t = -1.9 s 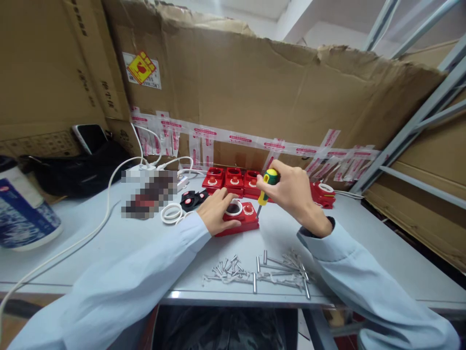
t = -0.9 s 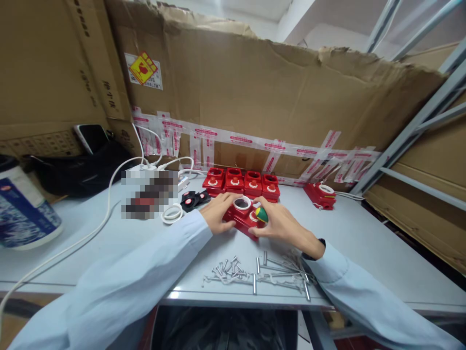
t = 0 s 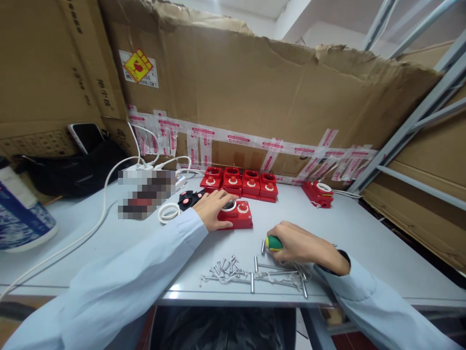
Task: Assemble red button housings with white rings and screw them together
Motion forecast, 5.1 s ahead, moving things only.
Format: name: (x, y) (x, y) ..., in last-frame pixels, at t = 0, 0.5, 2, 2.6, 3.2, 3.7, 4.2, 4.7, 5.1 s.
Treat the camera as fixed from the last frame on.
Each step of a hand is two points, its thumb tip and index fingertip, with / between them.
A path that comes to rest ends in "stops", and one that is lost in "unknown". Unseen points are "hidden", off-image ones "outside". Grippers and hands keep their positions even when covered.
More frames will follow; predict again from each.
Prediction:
green and yellow screwdriver: (273, 243) (319, 190) (282, 211) (272, 218) (271, 214) stops
small metal hammer with chain: (268, 253) (301, 205) (276, 228) (270, 227) (261, 226) (261, 228) (261, 227) (261, 226) (259, 223)
left hand: (231, 223)/(238, 199) (225, 226)/(242, 206) (234, 218)/(253, 196) (240, 219)/(250, 205) (259, 229)/(253, 224) (255, 226)/(257, 226) (259, 233)/(255, 226) (262, 232)/(255, 224) (258, 223)/(256, 223)
right hand: (280, 252)/(281, 253) (298, 192)/(300, 193) (276, 225)/(275, 220) (270, 229)/(269, 229) (260, 229)/(261, 227) (261, 227)/(262, 225) (260, 225)/(263, 225) (258, 222)/(262, 224) (260, 229)/(255, 218)

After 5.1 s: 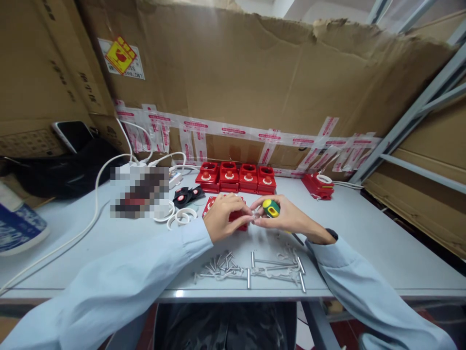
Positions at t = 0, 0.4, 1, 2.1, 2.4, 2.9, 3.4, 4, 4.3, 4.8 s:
green and yellow screwdriver: (270, 208) (269, 209) (269, 209) (293, 194) (290, 197) (282, 204) (300, 213) (283, 219) (279, 222) (279, 222)
small metal hammer with chain: (255, 218) (254, 219) (253, 216) (269, 219) stops
left hand: (254, 218)/(252, 218) (253, 218)/(252, 219) (253, 217)/(255, 214) (251, 214)/(247, 199) (251, 215)/(246, 198) (245, 211)/(243, 199) (248, 218)/(251, 202) (236, 226)/(244, 210) (236, 226)/(246, 214) (238, 226)/(246, 218)
right hand: (255, 224)/(251, 213) (255, 220)/(257, 219) (258, 219)/(255, 217) (310, 175)/(308, 180) (306, 176)/(305, 183) (289, 207)/(283, 201) (307, 222)/(295, 212) (290, 227)/(280, 220) (285, 228)/(275, 222) (284, 227)/(275, 222)

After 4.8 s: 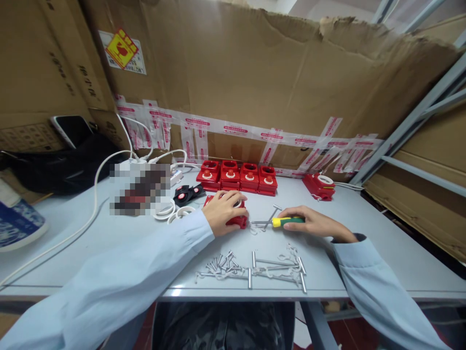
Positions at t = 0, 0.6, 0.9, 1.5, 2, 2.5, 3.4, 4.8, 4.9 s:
right hand: (286, 228)/(276, 222) (285, 228)/(276, 222) (283, 229)/(274, 223) (278, 224)/(278, 226) (278, 225)/(277, 223) (281, 215)/(280, 219) (281, 210)/(285, 219) (282, 207)/(287, 219) (282, 212)/(282, 215)

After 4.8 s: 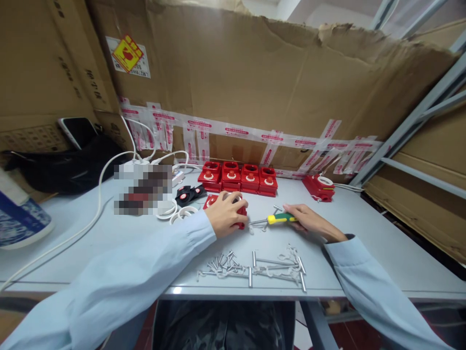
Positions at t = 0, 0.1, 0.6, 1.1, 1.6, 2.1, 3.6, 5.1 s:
green and yellow screwdriver: (275, 219) (274, 218) (325, 187) (288, 205) (281, 213) (275, 215) (272, 207) (309, 207)
red button housing with white ring: (229, 213) (229, 213) (229, 212) (230, 212) (232, 207) (236, 209) (241, 215) (286, 209)
small metal hammer with chain: (272, 216) (272, 216) (272, 216) (271, 219) (264, 221) (262, 224) (263, 223) hidden
left hand: (238, 224)/(245, 225) (238, 224)/(246, 224) (239, 224)/(245, 224) (231, 224)/(247, 196) (233, 219)/(241, 189) (238, 221)/(246, 191) (245, 228)/(251, 197) (237, 223)/(242, 193)
right hand: (282, 207)/(287, 220) (282, 212)/(282, 216) (330, 181)/(332, 182) (284, 211)/(285, 211) (279, 219)/(286, 222) (269, 226)/(263, 222) (267, 215)/(266, 212) (295, 217)/(291, 200)

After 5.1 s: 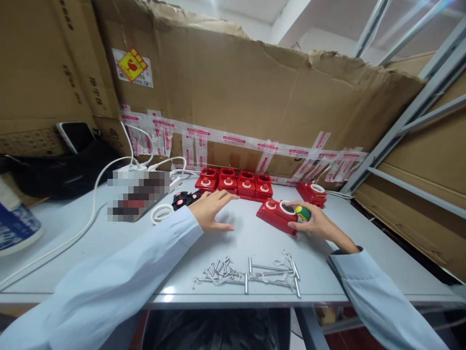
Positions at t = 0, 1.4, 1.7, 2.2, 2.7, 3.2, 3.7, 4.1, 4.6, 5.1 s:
green and yellow screwdriver: (303, 213) (284, 191) (273, 193) (274, 195) (270, 189) (267, 204) (272, 206) (268, 223) (268, 225) (268, 228)
red button housing with white ring: (281, 215) (299, 191) stops
red button housing cover: (264, 185) (264, 185) (264, 185) (264, 185) (264, 186) (255, 209) (236, 220) (234, 219) (249, 215) (264, 202)
red housing base plate: (264, 196) (264, 196) (264, 196) (264, 196) (263, 197) (252, 222) (236, 234) (234, 234) (231, 230) (231, 230)
left hand: (233, 229)/(239, 199) (231, 231)/(238, 208) (229, 230)/(237, 207) (228, 229)/(235, 207) (227, 229)/(235, 207) (234, 230)/(238, 203) (222, 237)/(240, 203) (230, 235)/(239, 203) (246, 238)/(248, 197) (194, 203)/(192, 198)
right hand: (290, 223)/(286, 207) (275, 194)/(279, 187) (267, 196)/(269, 187) (267, 200)/(271, 196) (261, 196)/(267, 180) (257, 214)/(272, 213) (261, 212)/(266, 213) (263, 229)/(265, 224) (250, 234)/(253, 197) (263, 212)/(268, 190)

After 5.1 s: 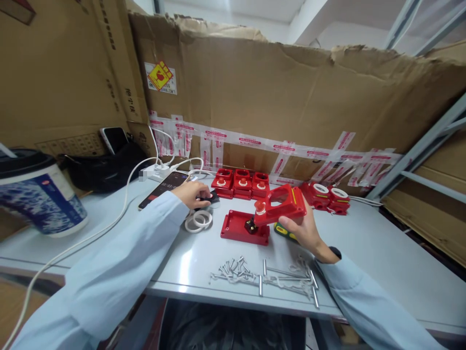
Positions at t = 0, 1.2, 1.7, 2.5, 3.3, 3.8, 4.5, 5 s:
red button housing cover: (280, 205) (279, 207) (276, 215) (270, 222) (275, 216) (274, 220) stops
white plastic ring: hidden (183, 210) (259, 210) (264, 216) (270, 214) (265, 211) stops
left hand: (210, 203)/(208, 198) (187, 208)/(189, 206) (257, 200)/(259, 196) (259, 207)/(268, 204) (268, 222)/(273, 198) (265, 221)/(273, 195) (265, 224)/(274, 198) (268, 224)/(274, 197)
right hand: (278, 215)/(283, 193) (274, 219)/(282, 196) (280, 226)/(276, 200) (273, 232)/(274, 203) (275, 225)/(278, 199) (274, 235)/(276, 201) stops

